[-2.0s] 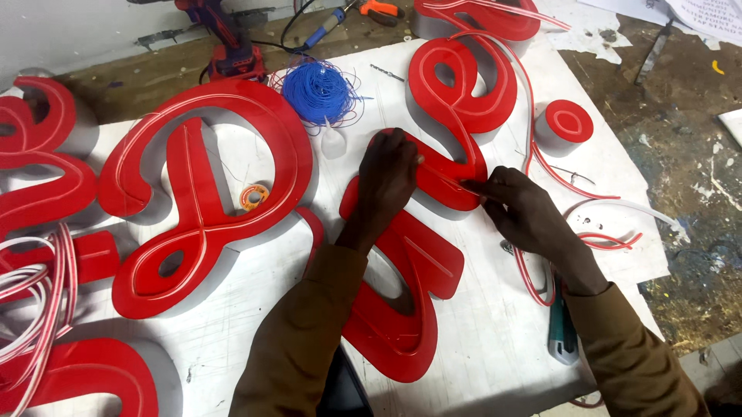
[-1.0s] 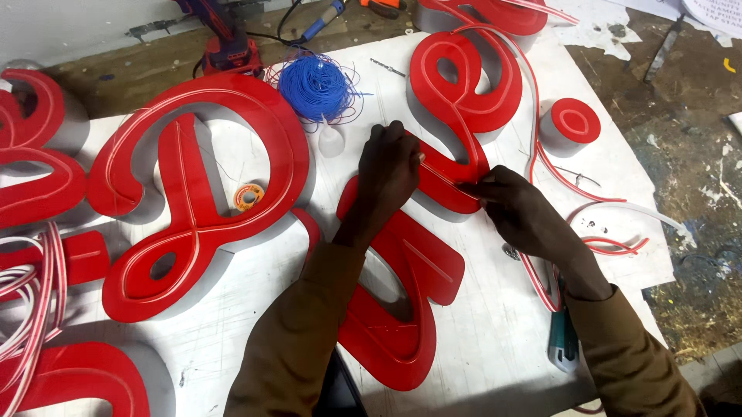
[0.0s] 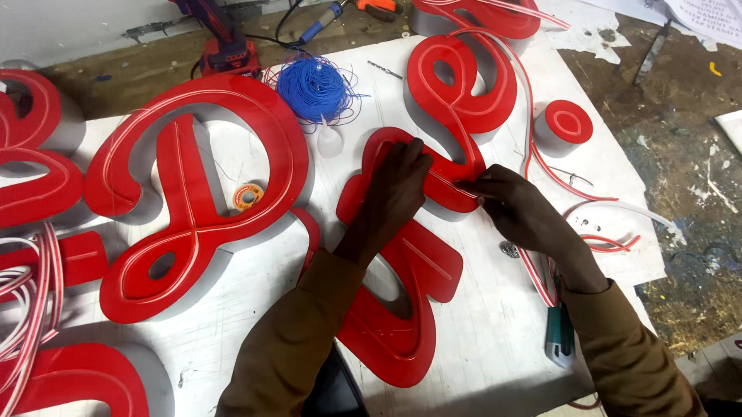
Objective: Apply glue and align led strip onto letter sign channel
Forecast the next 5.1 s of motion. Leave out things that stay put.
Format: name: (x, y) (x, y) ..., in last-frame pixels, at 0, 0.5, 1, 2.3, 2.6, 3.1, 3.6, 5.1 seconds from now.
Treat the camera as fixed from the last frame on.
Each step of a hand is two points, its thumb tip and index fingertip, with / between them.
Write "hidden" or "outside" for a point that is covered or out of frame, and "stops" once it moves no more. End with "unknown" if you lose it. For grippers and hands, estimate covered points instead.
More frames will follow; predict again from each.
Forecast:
red cursive "ine" sign letters: (438, 180) (438, 180) (438, 180) (438, 180) (438, 180) (438, 180) (438, 180) (347, 263)
long red and white LED strip: (537, 285) (539, 286) (541, 287) (528, 315) (524, 320) (517, 334) (511, 333) (482, 387)
black smartphone: (335, 385) (335, 385) (335, 385) (335, 385) (335, 385) (335, 385) (239, 397) (167, 376)
left hand: (417, 187)/(426, 168) (424, 194)/(430, 178) (436, 205)/(442, 188) (403, 348)/(407, 313) (392, 359)/(404, 343) (394, 413)/(377, 364) (268, 401)/(255, 342) (324, 383)/(304, 382)
right hand: (480, 197)/(458, 185) (479, 198)/(462, 189) (481, 197)/(461, 188) (473, 223)/(450, 207) (470, 235)/(446, 213) (462, 243)/(440, 223) (459, 240)/(438, 220) (392, 290)/(383, 263)

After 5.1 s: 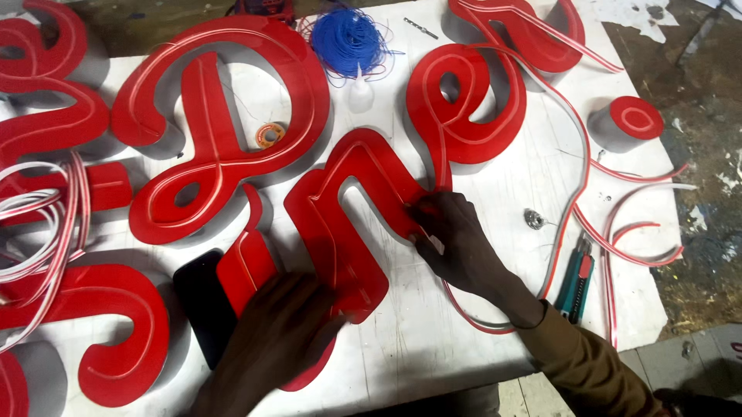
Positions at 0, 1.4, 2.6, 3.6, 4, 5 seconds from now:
red cursive "ine" sign letters: (388, 183) (385, 162) stops
long red and white LED strip: (493, 330) (511, 316) (516, 310) (513, 306) stops
left hand: (345, 312)/(326, 310) (393, 199)/(400, 205) (398, 219)/(414, 215) (378, 179)/(389, 177) (394, 187)/(392, 186) (418, 219)/(405, 205)
right hand: (414, 237)/(407, 211) (449, 232)/(425, 227) (435, 214)/(425, 219) (430, 216)/(421, 218) (430, 213)/(421, 217) (433, 213)/(432, 202)

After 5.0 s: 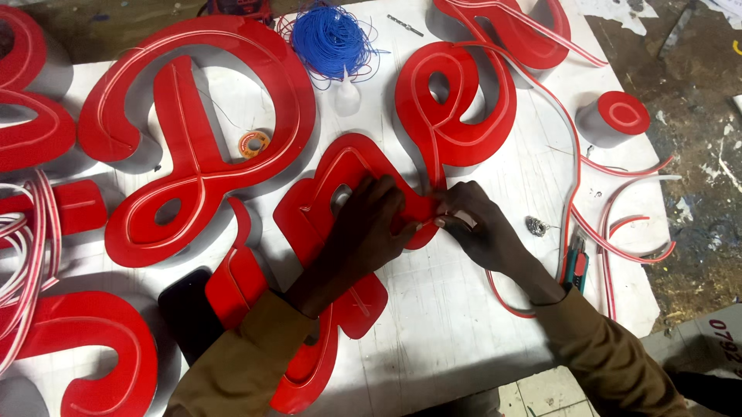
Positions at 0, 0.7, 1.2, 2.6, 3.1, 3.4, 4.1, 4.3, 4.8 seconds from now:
long red and white LED strip: (516, 312) (527, 312) (528, 275) (531, 265) (544, 269) (545, 259) (547, 253) (547, 254) (548, 265)
left hand: (416, 227)/(402, 213) (412, 228)/(406, 215) (416, 226)/(419, 221) (415, 222)/(428, 221) (418, 229)/(424, 228) (422, 228)/(422, 226) (423, 228)/(421, 228) (424, 227)/(433, 218) (428, 226)/(435, 214)
right hand: (432, 221)/(431, 209) (460, 226)/(455, 206) (443, 192)/(445, 186) (439, 199)/(440, 198) (452, 188)/(447, 178) (440, 186)/(437, 180) (438, 191)/(438, 186) (435, 190)/(435, 186) (442, 199)/(435, 195)

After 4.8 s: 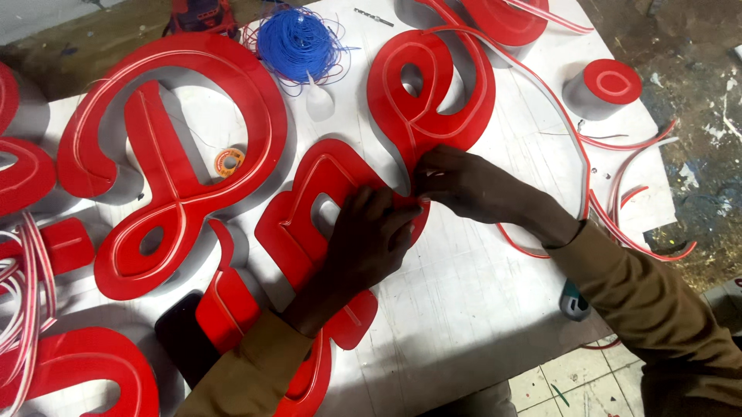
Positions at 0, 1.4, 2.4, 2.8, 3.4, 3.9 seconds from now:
long red and white LED strip: (536, 255) (574, 235) (542, 264) stops
left hand: (410, 226)/(416, 212) (411, 224)/(415, 213) (423, 234)/(415, 212) (414, 245)/(423, 199) (414, 248)/(418, 212) (415, 248)/(423, 203)
right hand: (420, 196)/(414, 193) (428, 180)/(423, 185) (428, 227)/(423, 192) (413, 233)/(420, 188) (431, 236)/(415, 193) (423, 242)/(413, 192)

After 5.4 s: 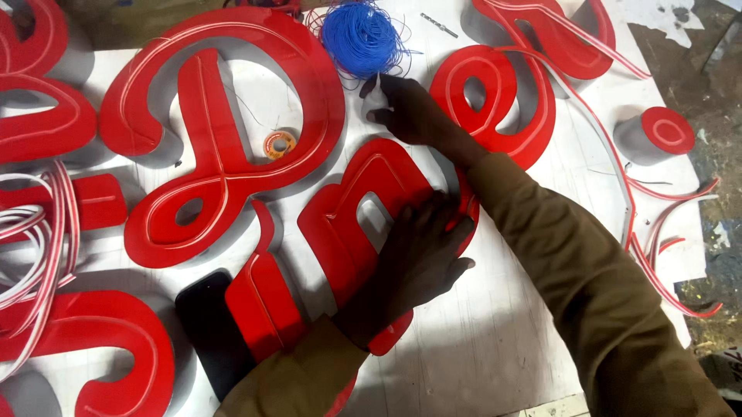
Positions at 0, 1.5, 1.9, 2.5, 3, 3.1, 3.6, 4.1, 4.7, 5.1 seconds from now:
long red and white LED strip: (630, 220) (554, 258) (560, 260) (559, 260) (551, 256) (551, 255) (616, 270) stops
small white glue bottle: (376, 104) (543, 138) (524, 152) (552, 151) (531, 160) (529, 161) (530, 164) (524, 171) stops
left hand: (469, 263)/(462, 222) (466, 219)/(462, 218) (469, 217)/(462, 204) (469, 220)/(447, 209) stops
right hand: (368, 114)/(367, 98) (531, 146)/(530, 126) (517, 157)/(520, 134) (551, 144)/(547, 150) (524, 149)/(520, 155) (518, 152)/(516, 157) (516, 160)/(519, 155) (505, 175)/(513, 167) (500, 175)/(512, 162) (503, 173)/(514, 161)

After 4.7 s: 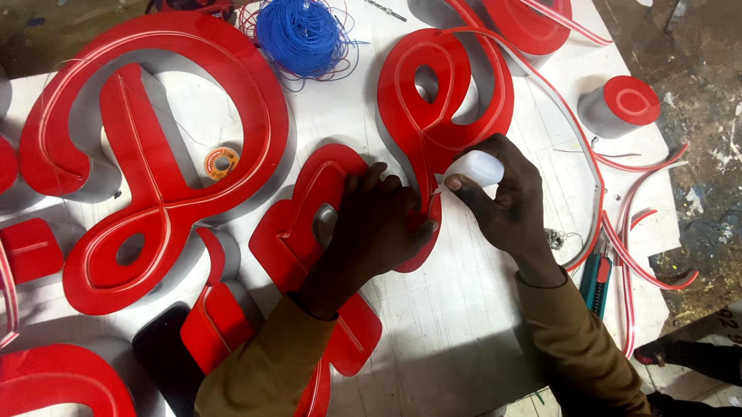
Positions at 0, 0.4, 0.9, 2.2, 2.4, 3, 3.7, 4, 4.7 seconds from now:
small white glue bottle: (474, 170) (475, 165) (476, 161) (467, 159) (470, 161) (468, 158) (465, 158) (464, 147) (463, 137)
left hand: (431, 223)/(411, 210) (430, 222)/(410, 210) (430, 222)/(410, 212) (430, 221)/(409, 211) (431, 223)/(408, 212) (430, 223)/(409, 212) (429, 223)/(409, 211) (428, 221)/(409, 214) (429, 221)/(408, 180)
right hand: (450, 176)/(461, 161) (453, 173)/(464, 159) (451, 168)/(463, 151) (443, 169)/(453, 143) (446, 170)/(457, 145) (442, 167)/(457, 143) (440, 165)/(455, 142) (440, 153)/(456, 132) (436, 145)/(451, 125)

